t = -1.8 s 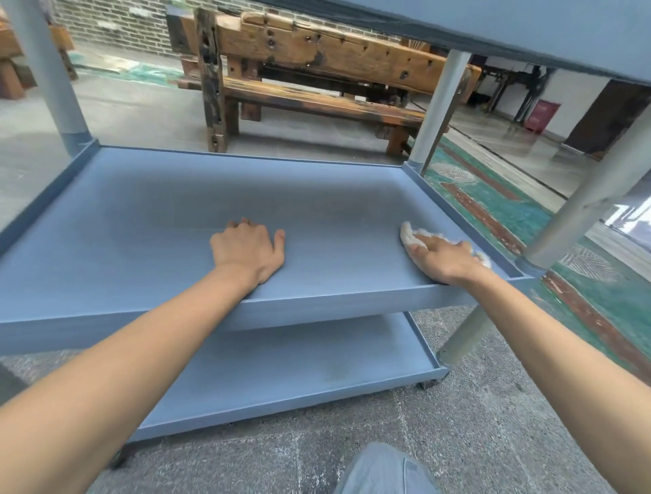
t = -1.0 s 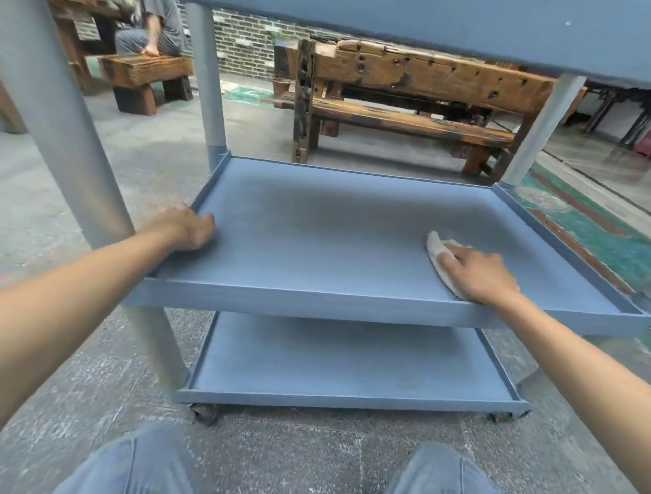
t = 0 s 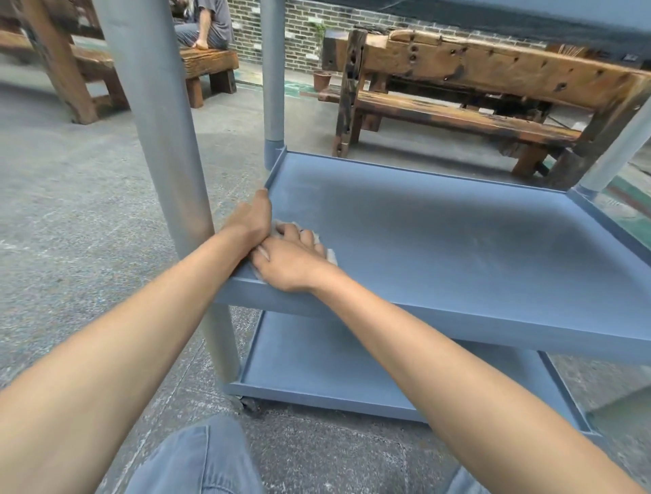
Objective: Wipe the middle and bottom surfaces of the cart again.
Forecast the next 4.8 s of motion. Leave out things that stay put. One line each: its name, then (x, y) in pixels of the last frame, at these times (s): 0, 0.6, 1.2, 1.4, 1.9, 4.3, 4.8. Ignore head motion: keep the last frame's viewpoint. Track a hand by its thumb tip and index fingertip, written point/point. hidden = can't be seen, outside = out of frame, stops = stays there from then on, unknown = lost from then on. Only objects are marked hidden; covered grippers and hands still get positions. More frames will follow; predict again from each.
white towel: (300, 247) (602, 294) (508, 272) (382, 254) (380, 281) (536, 386) (510, 378)
left hand: (260, 182)/(255, 211) (258, 195)/(232, 217) (288, 224)/(243, 217) (290, 216)/(255, 209) (395, 448)/(364, 439) unknown
right hand: (254, 250)/(257, 239) (586, 277)/(575, 260) (482, 260)/(493, 249) (357, 260)/(353, 245) (393, 260)/(352, 262) (531, 387)/(519, 363) (486, 360)/(492, 346)

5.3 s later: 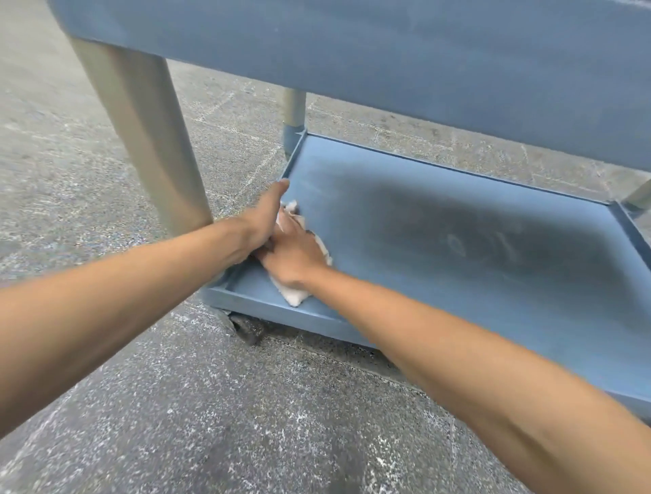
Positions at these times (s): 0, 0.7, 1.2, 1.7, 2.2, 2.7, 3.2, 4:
white towel: (297, 257) (359, 276) (636, 340) outside outside (435, 270) (298, 286) (485, 322)
left hand: (286, 180)/(277, 209) (310, 227)/(258, 213) (306, 241)/(258, 216) (313, 241)/(286, 210) (362, 254)/(339, 226) (354, 203)/(331, 225) (351, 217)/(329, 221) (342, 250)/(328, 230)
right hand: (256, 242)/(256, 217) (349, 290)/(335, 253) (618, 348)/(616, 313) outside outside (424, 278)/(406, 253) (286, 304)/(253, 282) (495, 343)/(455, 317)

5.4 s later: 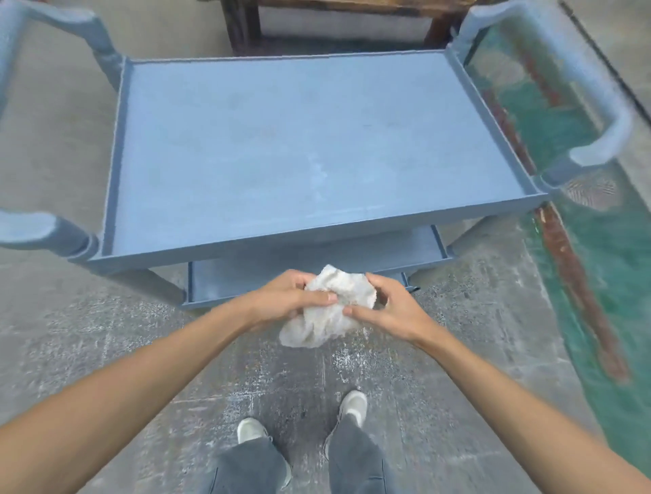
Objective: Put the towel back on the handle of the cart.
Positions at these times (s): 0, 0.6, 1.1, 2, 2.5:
white towel: (325, 308) (532, 189) (580, 83) (559, 98) (566, 72)
left hand: (334, 300)/(337, 303) (571, 148)/(553, 142) (578, 72)/(564, 88) (566, 62)/(540, 83) (518, 91)/(507, 70)
right hand: (345, 308)/(346, 293) (574, 137)/(558, 136) outside/(634, 45) (577, 116)/(573, 130) (623, 43)/(605, 58)

